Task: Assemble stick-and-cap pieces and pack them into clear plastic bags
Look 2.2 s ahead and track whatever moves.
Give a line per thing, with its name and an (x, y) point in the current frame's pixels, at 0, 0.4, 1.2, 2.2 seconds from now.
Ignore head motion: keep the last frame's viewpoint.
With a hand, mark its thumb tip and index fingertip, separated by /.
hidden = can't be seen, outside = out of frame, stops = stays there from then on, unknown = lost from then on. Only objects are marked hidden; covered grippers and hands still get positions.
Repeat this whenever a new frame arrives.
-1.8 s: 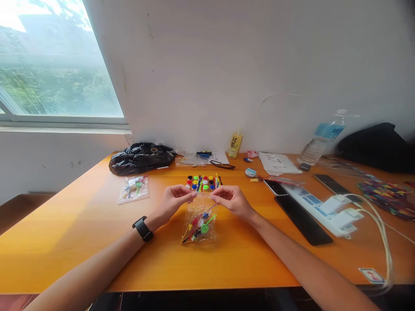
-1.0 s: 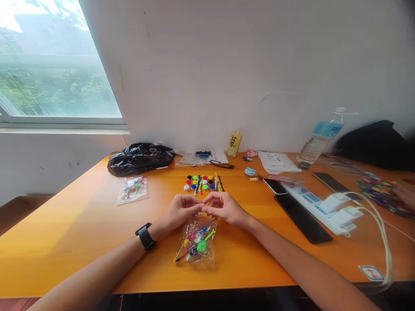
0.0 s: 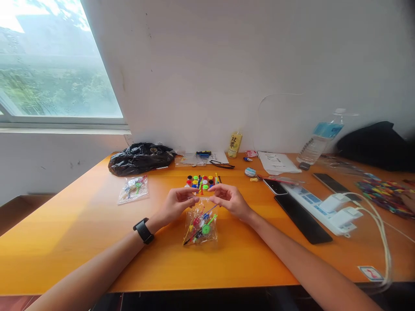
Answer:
clear bag of colorful assembled pieces: (201, 225) (203, 234) (203, 220) (201, 228)
left hand: (201, 200)/(201, 192) (203, 203)/(203, 204) (198, 197)/(197, 200) (200, 206)/(198, 207)
right hand: (210, 200)/(208, 195) (204, 203)/(207, 207) (210, 198)/(209, 198) (205, 204)/(209, 209)

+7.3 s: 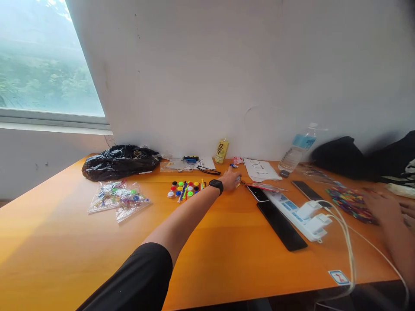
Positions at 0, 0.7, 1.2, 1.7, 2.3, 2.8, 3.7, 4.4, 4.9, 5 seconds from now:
small round blue and white device: (237, 179) (260, 202) (270, 211) (272, 214) (273, 217) (274, 217) hidden (284, 219) stops
white charging cable: (351, 259) (351, 259) (360, 269) (350, 273) (351, 275) (359, 278) (366, 276) (326, 283) stops
left hand: (240, 183)/(241, 177) (273, 215)/(268, 196) (282, 224)/(280, 205) (283, 227)/(281, 207) (283, 229)/(282, 211) (285, 230)/(283, 211) (288, 240)/(293, 218) (272, 224)/(278, 204) (178, 194)/(174, 182) (178, 199)/(174, 183)

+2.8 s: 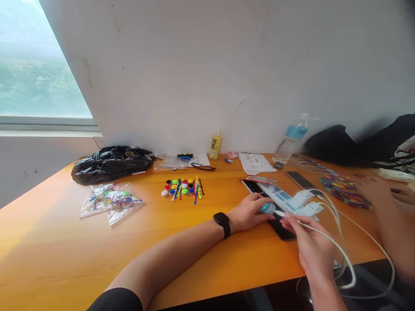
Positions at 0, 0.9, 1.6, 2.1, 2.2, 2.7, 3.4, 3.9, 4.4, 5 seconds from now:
clear bag of colorful assembled pieces: (124, 207) (124, 207) (124, 207) (124, 207) (124, 207) (106, 201) (94, 210) stops
flat clear bag of colorful pieces: (97, 200) (97, 200) (97, 200) (97, 200) (97, 200) (91, 199) (85, 198) stops
small round blue and white device: (268, 208) hidden (277, 209) stops
white charging cable: (348, 261) (354, 258) (314, 268) stops
left hand: (278, 220)/(276, 202) (281, 230)/(285, 208) (266, 215)/(270, 195) (171, 192)/(168, 180) (172, 197)/(167, 181) (140, 191)/(141, 180) (163, 194)/(170, 187) (159, 190)/(166, 177) (161, 186)/(166, 185) (170, 192)/(176, 181)
right hand: (285, 213)/(290, 216) (297, 220)/(300, 219) (264, 230)/(255, 235) (211, 218)/(215, 200) (205, 216)/(211, 194) (204, 183)/(202, 178) (203, 189)/(199, 185) (203, 187)/(198, 186) (204, 187)/(199, 185) (201, 189)/(198, 185)

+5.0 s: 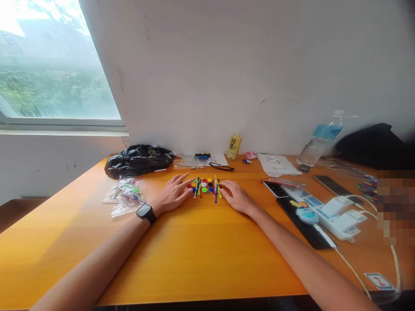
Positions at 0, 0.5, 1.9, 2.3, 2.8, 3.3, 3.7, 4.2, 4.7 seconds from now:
black plastic stick: (197, 185) hidden hidden (194, 185) (174, 173) (180, 186) (180, 177) (180, 182) (201, 199)
black plastic cap: hidden hidden hidden hidden (181, 183) (181, 183) (181, 183) (180, 186) (204, 202)
left hand: (192, 190)/(197, 179) (197, 194)/(201, 183) (191, 192)/(194, 192) (193, 190)/(193, 192) (175, 172)/(173, 173) (189, 195)/(186, 191) (187, 187)/(185, 177) (186, 186)/(184, 182) (208, 205)/(204, 201)
right hand: (221, 189)/(218, 185) (221, 189)/(217, 186) (221, 189)/(217, 186) (221, 189)/(217, 187) (221, 189)/(216, 186) (221, 190)/(216, 186) (221, 190)/(216, 186) (221, 190)/(216, 186) (208, 202)/(207, 200)

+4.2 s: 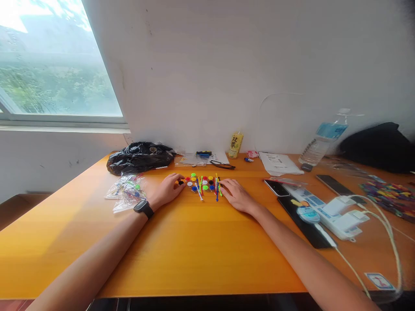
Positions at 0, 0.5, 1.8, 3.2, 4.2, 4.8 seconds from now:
black plastic stick: (181, 180) (202, 197) hidden (199, 201) (200, 210) (203, 211)
black plastic cap: (180, 183) (204, 200) (207, 207) (204, 208) hidden hidden
left hand: (186, 184)/(185, 180) (208, 203)/(205, 199) (197, 190)/(200, 193) (206, 203)/(208, 204) (209, 213)/(208, 212) (209, 214)/(206, 219)
right hand: (221, 188)/(217, 184) (208, 200)/(207, 198) (207, 210)/(206, 209) (209, 199)/(210, 200) (208, 207)/(209, 204) (210, 212)/(210, 208)

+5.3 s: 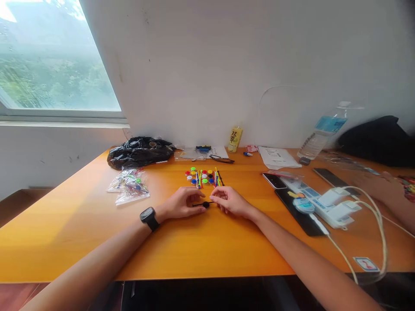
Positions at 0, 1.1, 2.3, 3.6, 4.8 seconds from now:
blue plastic stick: hidden hidden hidden (194, 181) (195, 191)
left hand: (207, 209)/(206, 200) (189, 189)/(197, 180) (189, 188)/(203, 186) (185, 188)/(197, 190) (196, 192)/(193, 196)
right hand: (210, 198)/(213, 200) (224, 186)/(222, 186) (222, 189)/(220, 187) (221, 190)/(219, 187) (219, 192)/(215, 191)

